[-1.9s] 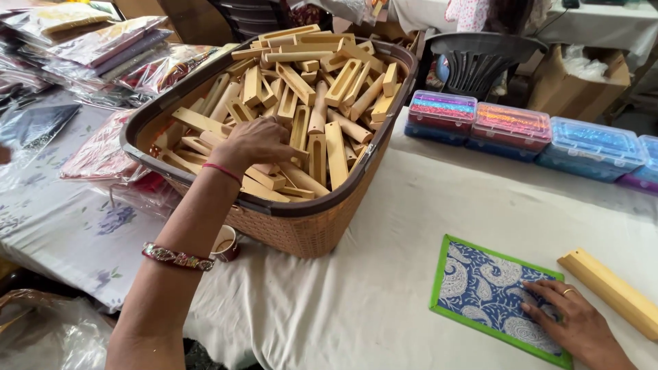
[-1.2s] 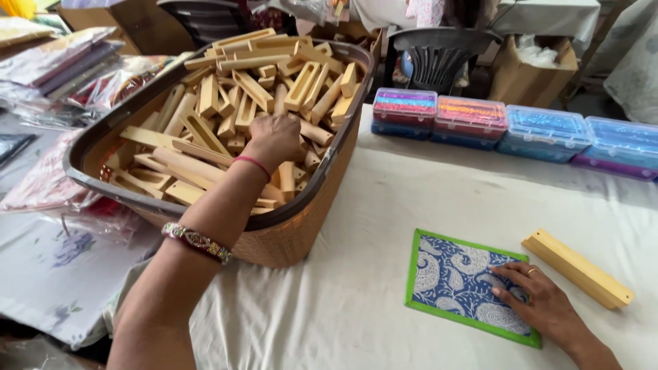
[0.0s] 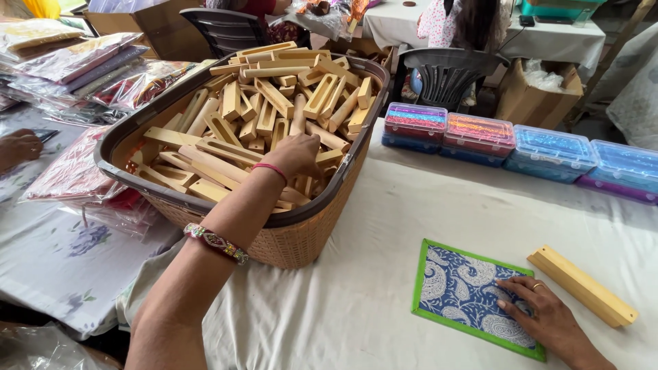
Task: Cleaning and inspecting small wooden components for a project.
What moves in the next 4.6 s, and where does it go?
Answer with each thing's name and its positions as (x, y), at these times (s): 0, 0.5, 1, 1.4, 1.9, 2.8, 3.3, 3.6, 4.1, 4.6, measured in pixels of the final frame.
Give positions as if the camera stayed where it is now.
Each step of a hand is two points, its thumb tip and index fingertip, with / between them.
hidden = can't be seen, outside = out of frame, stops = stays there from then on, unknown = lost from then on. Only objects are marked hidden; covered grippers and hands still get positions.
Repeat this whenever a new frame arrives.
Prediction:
slotted wooden block: (327, 158) (248, 62) (225, 52) (235, 59) (429, 235) (414, 236) (449, 277) (462, 287) (467, 284) (471, 290)
white wiping cloth: hidden hidden outside outside outside outside outside (545, 294) (455, 318) (491, 294)
left hand: (321, 178)/(311, 155) (249, 68)/(232, 30) (236, 63)/(204, 32) (245, 65)/(233, 49) (428, 241)/(442, 223) (388, 251)/(396, 239) (427, 303)/(414, 277) (431, 305)/(426, 287) (435, 312)/(440, 296) (443, 315)/(448, 295)
right hand: (499, 304)/(500, 284) (495, 303)/(496, 284) (495, 299)/(494, 280) (493, 296)/(494, 281) (499, 297)/(498, 280) outside outside (544, 307)/(541, 281) (467, 327)/(450, 301) (502, 306)/(490, 285)

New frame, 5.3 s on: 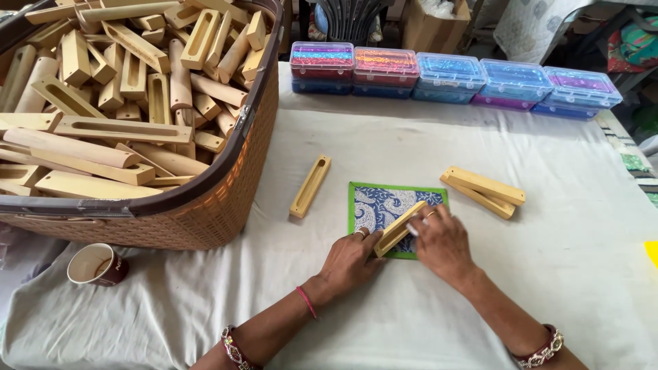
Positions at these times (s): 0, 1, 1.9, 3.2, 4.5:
white wiping cloth: (414, 226) (422, 213) (422, 216) (385, 236) (387, 233)
left hand: (381, 261)/(380, 230) (382, 258)/(374, 233) (381, 234)/(377, 225) (371, 254)/(378, 226) (381, 246)/(380, 246)
right hand: (422, 233)/(412, 224) (422, 234)/(413, 212) (429, 228)/(417, 212) (393, 263)/(372, 249) (402, 255)/(383, 236)

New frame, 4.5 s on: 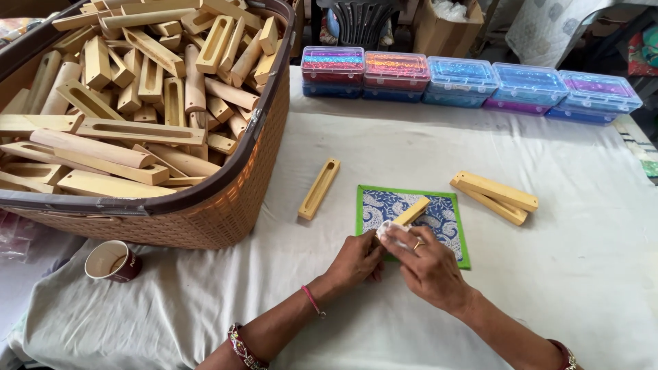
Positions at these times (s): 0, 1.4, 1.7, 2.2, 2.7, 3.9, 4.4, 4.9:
slotted wooden block: (406, 217) (401, 223) (402, 224) (394, 226) (396, 223) (400, 228) (395, 237) (398, 225)
white wiping cloth: (391, 232) (426, 217) (404, 245) (415, 206) (409, 216) (380, 255) (418, 211) (427, 209)
left hand: (386, 246)/(385, 246) (379, 254)/(386, 218) (378, 256)/(385, 219) (392, 248)/(383, 221) (397, 257)/(387, 225) (387, 264)/(388, 222) (397, 263)/(390, 226) (385, 237)/(379, 218)
right hand: (407, 255)/(387, 235) (433, 227)/(421, 214) (414, 249)/(402, 237) (426, 225)/(408, 202) (421, 236)/(406, 211) (401, 269)/(380, 251) (425, 229)/(414, 208) (436, 227)/(423, 208)

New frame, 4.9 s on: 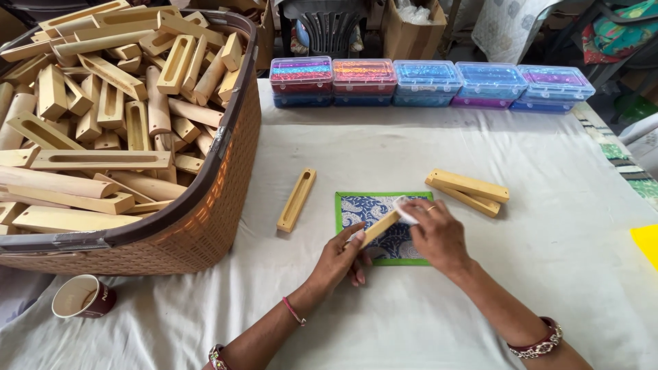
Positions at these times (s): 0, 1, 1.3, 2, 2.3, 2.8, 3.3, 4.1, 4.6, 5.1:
white wiping cloth: (406, 211) (410, 212) (403, 218) (381, 245) (372, 224) (360, 250) (400, 218) (373, 261) (394, 221) (366, 262)
left hand: (366, 241)/(361, 223) (352, 229)/(364, 247) (357, 235)/(366, 250) (357, 232)/(366, 257) (350, 226)/(364, 254) (346, 223)/(362, 254) (352, 230)/(365, 247) (365, 234)/(370, 253) (365, 239)/(370, 245) (359, 240)/(371, 241)
right hand: (416, 228)/(402, 210) (417, 221)/(409, 206) (409, 226)/(395, 214) (390, 257)/(375, 241) (384, 241)/(366, 218) (374, 267)/(357, 248) (409, 230)/(395, 222) (383, 265)/(367, 259) (405, 231)/(392, 220) (383, 273)/(359, 266)

